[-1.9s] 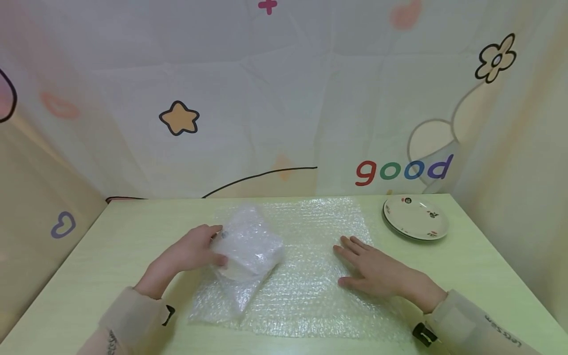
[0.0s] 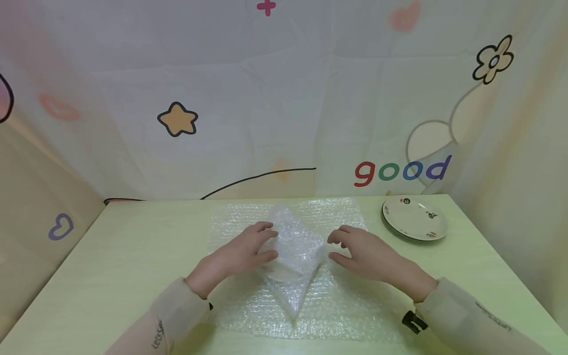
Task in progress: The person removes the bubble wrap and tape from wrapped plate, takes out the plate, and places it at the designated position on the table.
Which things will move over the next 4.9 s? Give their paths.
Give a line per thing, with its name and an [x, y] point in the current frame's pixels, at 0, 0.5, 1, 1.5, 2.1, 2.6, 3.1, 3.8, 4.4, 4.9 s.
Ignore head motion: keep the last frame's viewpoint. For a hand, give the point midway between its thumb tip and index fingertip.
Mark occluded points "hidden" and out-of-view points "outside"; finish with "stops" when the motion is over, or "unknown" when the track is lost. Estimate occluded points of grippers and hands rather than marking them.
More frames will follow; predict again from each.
left hand: [280, 239] [282, 242] [283, 243] [285, 245] stops
right hand: [329, 246] [309, 253] [310, 252] [306, 258] [310, 254] stops

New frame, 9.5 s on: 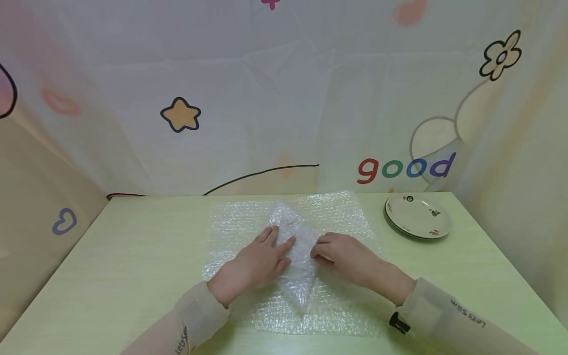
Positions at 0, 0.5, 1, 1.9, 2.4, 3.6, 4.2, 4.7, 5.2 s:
bubble wrap sheet: [296, 254] [297, 254] [296, 254] [297, 254] [296, 254] [293, 251] [288, 249] stops
right hand: [315, 255] [322, 258] [328, 262] [332, 255] [326, 248] [321, 235] [313, 244] unknown

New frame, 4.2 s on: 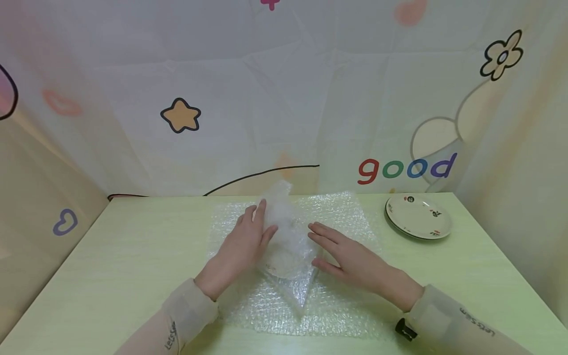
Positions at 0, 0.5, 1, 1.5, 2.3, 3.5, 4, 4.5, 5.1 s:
bubble wrap sheet: [288, 249] [286, 250] [286, 252] [282, 251] [280, 252] [275, 254] [273, 256] [268, 261] [263, 267]
left hand: [274, 211] [277, 207] [282, 216] [268, 214] [255, 217] [246, 226] [239, 228] [237, 234] [240, 253]

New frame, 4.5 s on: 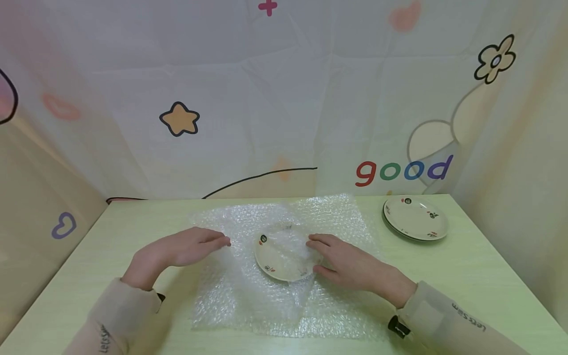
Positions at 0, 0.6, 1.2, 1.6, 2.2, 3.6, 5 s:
left hand: [236, 236] [238, 255] [242, 257] [246, 257] stops
right hand: [312, 251] [312, 250] [311, 249] [312, 250] [311, 246] [316, 213] [329, 227]

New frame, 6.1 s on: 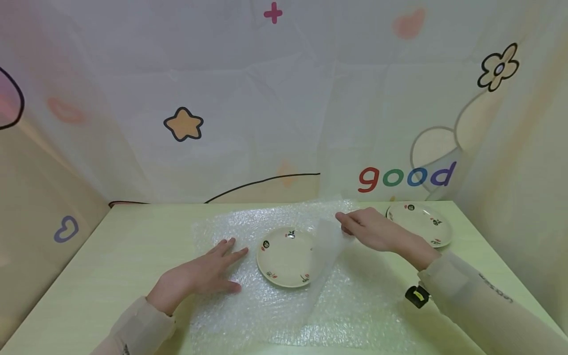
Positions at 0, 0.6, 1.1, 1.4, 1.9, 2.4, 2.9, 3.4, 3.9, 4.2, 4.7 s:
bubble wrap sheet: [275, 273] [279, 273] [286, 273] stops
right hand: [341, 224] [342, 232] [349, 252] [345, 256] [340, 265] unknown

